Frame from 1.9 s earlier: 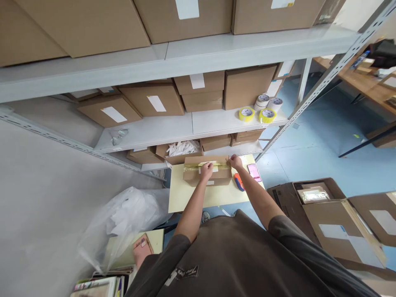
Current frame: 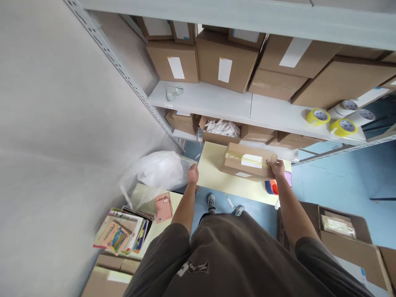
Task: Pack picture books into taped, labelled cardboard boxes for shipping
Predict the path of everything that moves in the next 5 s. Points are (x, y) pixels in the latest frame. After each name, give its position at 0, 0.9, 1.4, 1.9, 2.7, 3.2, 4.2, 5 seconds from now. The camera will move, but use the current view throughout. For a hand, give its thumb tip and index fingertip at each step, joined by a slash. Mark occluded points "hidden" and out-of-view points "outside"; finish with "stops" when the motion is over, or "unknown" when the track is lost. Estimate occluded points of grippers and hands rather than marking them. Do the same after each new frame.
long strip of yellowish tape: (246, 159) (246, 159) (246, 159) (246, 159) (246, 159) (253, 160) (248, 157) (202, 147)
left hand: (196, 166)/(198, 165) (185, 145)/(187, 146) (202, 165)/(202, 171) (236, 154)/(235, 151) (274, 169)/(270, 165) (271, 165)/(270, 169) (254, 158)/(253, 162) (175, 139)/(176, 144)

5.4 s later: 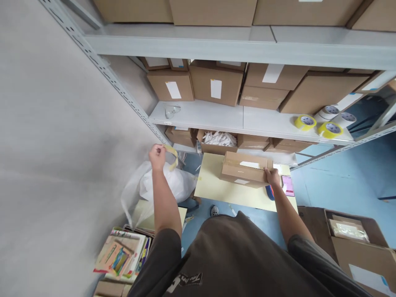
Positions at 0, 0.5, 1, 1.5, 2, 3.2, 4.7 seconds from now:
flat brown cardboard box: (246, 169) (246, 169) (247, 168) (246, 169) (245, 168) (247, 170) (255, 177)
orange and blue tape dispenser: (270, 192) (270, 192) (270, 192) (270, 192) hidden (285, 178) (261, 169)
long strip of yellowish tape: (173, 153) (188, 152) (193, 170) hidden hidden hidden hidden
left hand: (162, 145)/(161, 149) (175, 146)/(173, 144) (193, 165)/(194, 167) (201, 174)/(200, 171) (232, 159)/(221, 153) (233, 162)/(223, 156) (250, 159)/(248, 162)
right hand: (264, 168)/(269, 170) (265, 168)/(270, 171) (265, 168)/(270, 170) (265, 167)/(270, 170) (266, 167)/(265, 169) (281, 184)/(281, 180) (261, 174)/(265, 174)

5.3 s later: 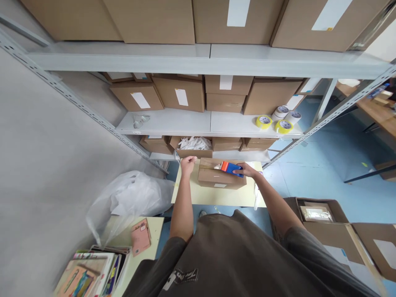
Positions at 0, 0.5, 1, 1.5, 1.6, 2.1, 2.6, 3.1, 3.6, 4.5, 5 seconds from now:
flat brown cardboard box: (221, 175) (221, 175) (222, 175) (225, 172) (225, 172) (235, 172) (215, 167) (202, 167) (203, 170) (234, 171) (204, 170)
orange and blue tape dispenser: (231, 168) (226, 168) (227, 169) (241, 167) (261, 169) (288, 175) (244, 162) (213, 160) (207, 161) (274, 173) (209, 163)
left hand: (195, 158)/(196, 161) (192, 165)/(193, 168) (199, 168)/(196, 170) (204, 165)/(202, 168) (205, 165)/(202, 168) (214, 164)/(212, 168) (196, 164)/(196, 169) (186, 160)/(188, 162) (193, 159)/(192, 160) (217, 161)/(217, 162) (186, 159)/(188, 161)
right hand: (234, 173)/(240, 173) (226, 172)/(234, 170) (224, 171)/(233, 170) (238, 170)/(248, 170) (256, 170)/(267, 172) (282, 174)/(294, 179) (242, 161)/(253, 166) (210, 160)/(223, 161) (205, 161)/(214, 162) (268, 172)/(279, 177) (207, 162)/(216, 166)

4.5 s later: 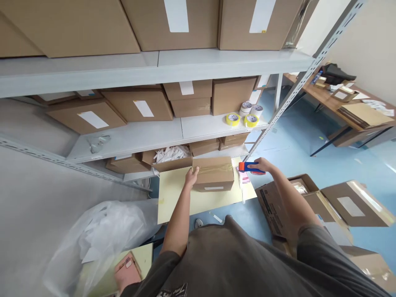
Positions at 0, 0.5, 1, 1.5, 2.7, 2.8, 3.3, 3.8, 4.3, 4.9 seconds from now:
flat brown cardboard box: (213, 174) (183, 181) (193, 184) (212, 179) (181, 188) (186, 188) (210, 178) stops
orange and blue tape dispenser: (250, 167) (187, 172) (185, 178) (242, 168) (176, 177) (180, 177) (228, 167) (230, 166) (231, 167) (221, 165)
left hand: (197, 167)/(197, 167) (163, 173)/(165, 175) (176, 177)/(178, 178) (194, 174)/(195, 175) (166, 174)/(167, 173) (168, 175)/(171, 173) (191, 171)/(192, 169) (194, 170)/(194, 168) (194, 170)/(196, 169) (197, 171)/(197, 165)
right hand: (245, 167)/(256, 168) (185, 171)/(196, 173) (181, 179)/(191, 174) (236, 170)/(247, 170) (171, 180)/(183, 174) (174, 180)/(186, 173) (224, 168)/(235, 165) (228, 167)/(239, 164) (229, 168)/(240, 166) (219, 168)/(226, 165)

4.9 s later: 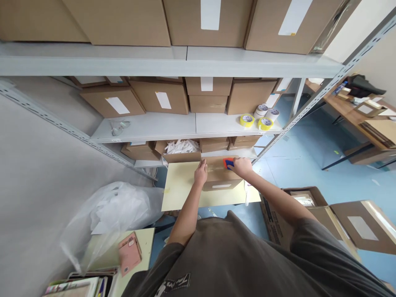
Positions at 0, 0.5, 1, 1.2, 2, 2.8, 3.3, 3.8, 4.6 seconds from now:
flat brown cardboard box: (221, 174) (222, 172) (224, 171) (224, 171) (224, 169) (211, 170) stops
orange and blue tape dispenser: (230, 163) (229, 157) (241, 173) (240, 175) hidden (231, 178) (232, 182) stops
left hand: (206, 166)/(207, 160) (207, 166)/(206, 160) (208, 165)/(208, 159) (209, 164)/(208, 159) (208, 162)/(208, 157) (194, 163)/(194, 159) (194, 163)/(194, 159) (195, 164)/(195, 159) (201, 165)/(195, 159)
right hand: (228, 165)/(235, 164) (227, 161)/(234, 161) (239, 174)/(248, 175) (240, 175)/(248, 177) unknown

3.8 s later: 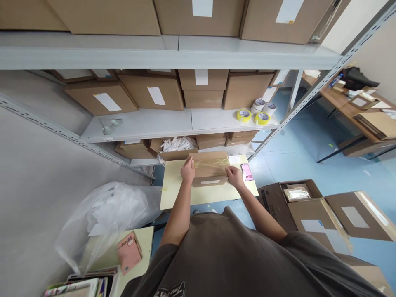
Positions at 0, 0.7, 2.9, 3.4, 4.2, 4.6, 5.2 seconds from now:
flat brown cardboard box: (210, 168) (211, 169) (205, 176) stops
white shipping label: (235, 160) (235, 160) (235, 160) (235, 160) (232, 154) (235, 151) (230, 151)
left hand: (192, 161)/(192, 156) (198, 162)/(192, 156) (195, 193)/(191, 194) (225, 161)/(225, 158) (227, 157)/(225, 158) (234, 153)/(232, 153) (225, 151)/(224, 152)
right hand: (225, 167)/(227, 173) (228, 161)/(230, 164) (224, 189)/(222, 178) unknown

